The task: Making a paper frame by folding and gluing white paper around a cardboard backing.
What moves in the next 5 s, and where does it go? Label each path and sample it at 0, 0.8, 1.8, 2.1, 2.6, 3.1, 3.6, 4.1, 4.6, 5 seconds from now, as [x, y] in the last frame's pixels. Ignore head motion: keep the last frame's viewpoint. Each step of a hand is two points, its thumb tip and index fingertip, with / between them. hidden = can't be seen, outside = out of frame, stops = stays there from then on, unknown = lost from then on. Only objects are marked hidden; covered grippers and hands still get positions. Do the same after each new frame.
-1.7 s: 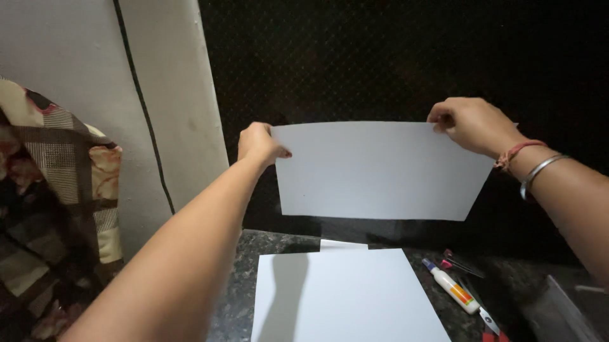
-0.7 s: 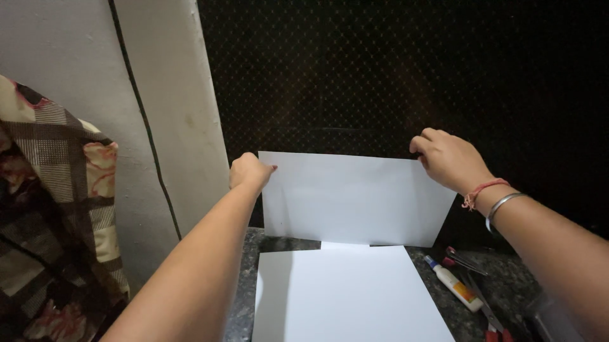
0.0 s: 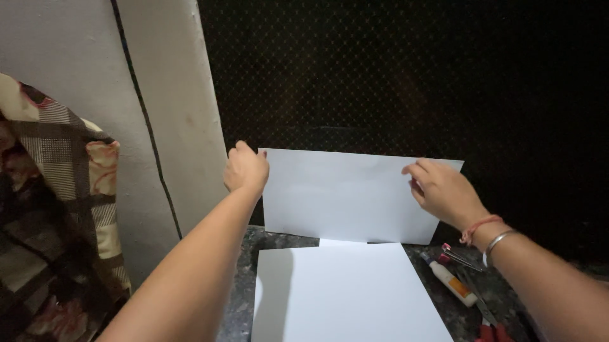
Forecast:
flat white paper sheet: [354, 198] [358, 210] stops
white paper with folded edges: [343, 304] [348, 321] [354, 324] [352, 319] [352, 319] [352, 319] [351, 322] [352, 324] [353, 308] [383, 254]
left hand: [263, 152]/[245, 152] [276, 304]/[249, 309] outside/[319, 328] outside/[335, 338] outside/[265, 330] outside outside outside outside [249, 307]/[252, 302]
right hand: [412, 185]/[408, 175] [426, 315]/[433, 312] outside/[423, 318] outside/[395, 323] outside/[436, 325] outside/[441, 331] outside/[458, 338] outside outside [506, 305]/[495, 292]

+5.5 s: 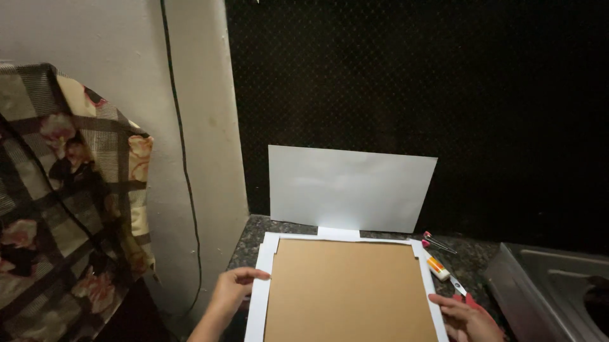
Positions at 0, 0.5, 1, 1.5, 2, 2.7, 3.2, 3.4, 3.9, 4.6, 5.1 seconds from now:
white paper with folded edges: [346, 296] [342, 311] stops
brown cardboard sheet: [346, 298] [342, 311] stops
left hand: [259, 286]/[265, 278] [264, 283]/[269, 283] [274, 281]/[265, 273] [282, 278]/[264, 271] [286, 281]/[264, 264] [306, 285]/[284, 266] [319, 301]/[305, 272] outside/[346, 306] outside outside outside
right hand: [445, 306]/[430, 297] [430, 312]/[427, 308] [426, 304]/[427, 296] [416, 304]/[423, 295] [414, 304]/[420, 289] [409, 312]/[417, 295] [410, 312]/[413, 297] [407, 329]/[409, 304] outside outside outside

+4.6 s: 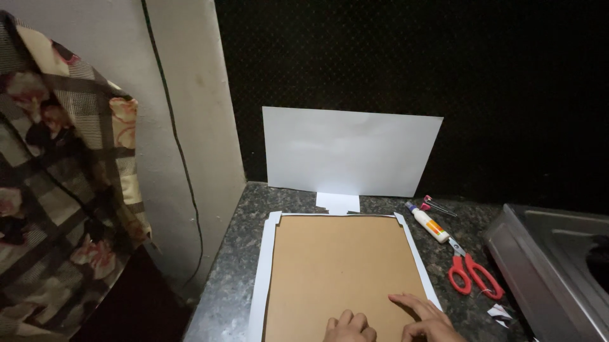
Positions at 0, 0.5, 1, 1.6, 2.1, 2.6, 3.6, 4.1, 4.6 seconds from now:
left hand: outside/[366, 341] outside/[367, 339] [365, 337]/[364, 335] [361, 331]/[362, 330] [327, 271]/[319, 255] [357, 306]/[351, 301] [359, 334]/[350, 332] [362, 336]/[351, 336] [356, 334]/[348, 334]
right hand: outside outside [399, 337]/[402, 332] [406, 327]/[399, 320] [368, 263]/[370, 246] [369, 287]/[360, 262] [406, 338]/[402, 339] [401, 340]/outside [401, 338]/[399, 338]

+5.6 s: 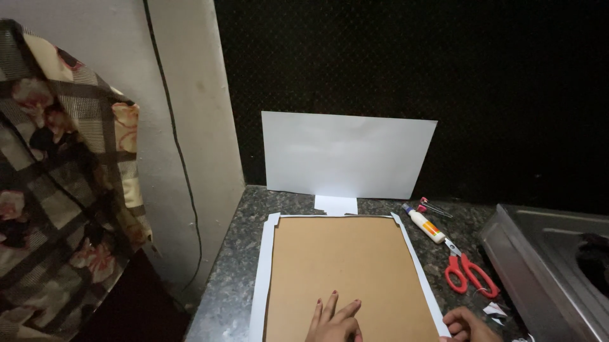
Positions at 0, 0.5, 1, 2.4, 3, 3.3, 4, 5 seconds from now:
white paper with folded edges: [341, 278] [341, 278] [339, 282] [361, 224] [360, 222] [358, 223] [355, 228] [376, 221]
brown cardboard sheet: [341, 279] [341, 279] [339, 283] [362, 225] [359, 224] [358, 225] [354, 230] [376, 244]
left hand: [357, 336]/[348, 338] [357, 335]/[350, 334] [309, 277]/[297, 267] [264, 194]/[264, 199] [263, 187]/[264, 184] [264, 186]/[264, 181] [262, 183]/[261, 181] [247, 225]/[248, 217]
right hand: [443, 334]/[448, 318] [442, 329]/[450, 316] [447, 302]/[447, 300] [457, 219]/[445, 221] [457, 210]/[453, 203] [456, 208]/[452, 205] [450, 215]/[448, 211] [414, 302]/[408, 286]

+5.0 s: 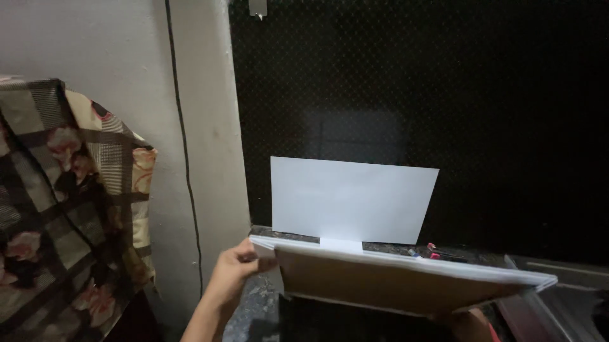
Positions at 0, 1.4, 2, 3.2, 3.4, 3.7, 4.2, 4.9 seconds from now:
white paper with folded edges: [390, 260] [347, 321] [345, 314] [349, 303] [350, 304] [350, 302] [351, 297] [352, 295]
left hand: [269, 259]/[270, 251] [248, 332]/[241, 323] [256, 339]/[245, 328] [271, 330]/[257, 316] outside/[263, 310] outside/[270, 300] outside/[274, 305] outside/[262, 319]
right hand: outside/[423, 328] [431, 316]/[427, 293] [430, 312]/[437, 312] outside/[438, 333] outside/[437, 336] outside/[441, 337] outside/[449, 337] outside

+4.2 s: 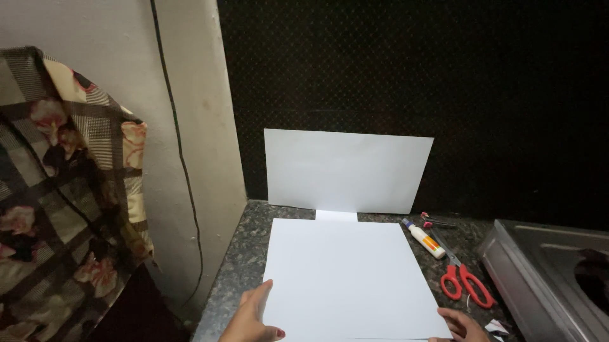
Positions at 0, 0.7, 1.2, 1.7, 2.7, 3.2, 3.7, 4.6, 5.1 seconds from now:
white paper with folded edges: [344, 276] [345, 273] [342, 273] [341, 274] [339, 255] [391, 162] [457, 156] [452, 187] [453, 185]
left hand: [280, 335]/[268, 285] [273, 339]/[256, 299] [285, 324]/[273, 294] [278, 267]/[261, 273] [253, 258]/[250, 264] [284, 175]/[282, 172] [361, 151]/[359, 158] [379, 175]/[363, 176] [355, 197]/[342, 194]
right hand: [435, 330]/[440, 310] [447, 337]/[450, 317] [443, 333]/[438, 307] [418, 273]/[421, 279] [422, 240]/[417, 239] [483, 182]/[478, 174] [529, 170]/[534, 165] [509, 180]/[565, 149] [473, 154]/[478, 138]

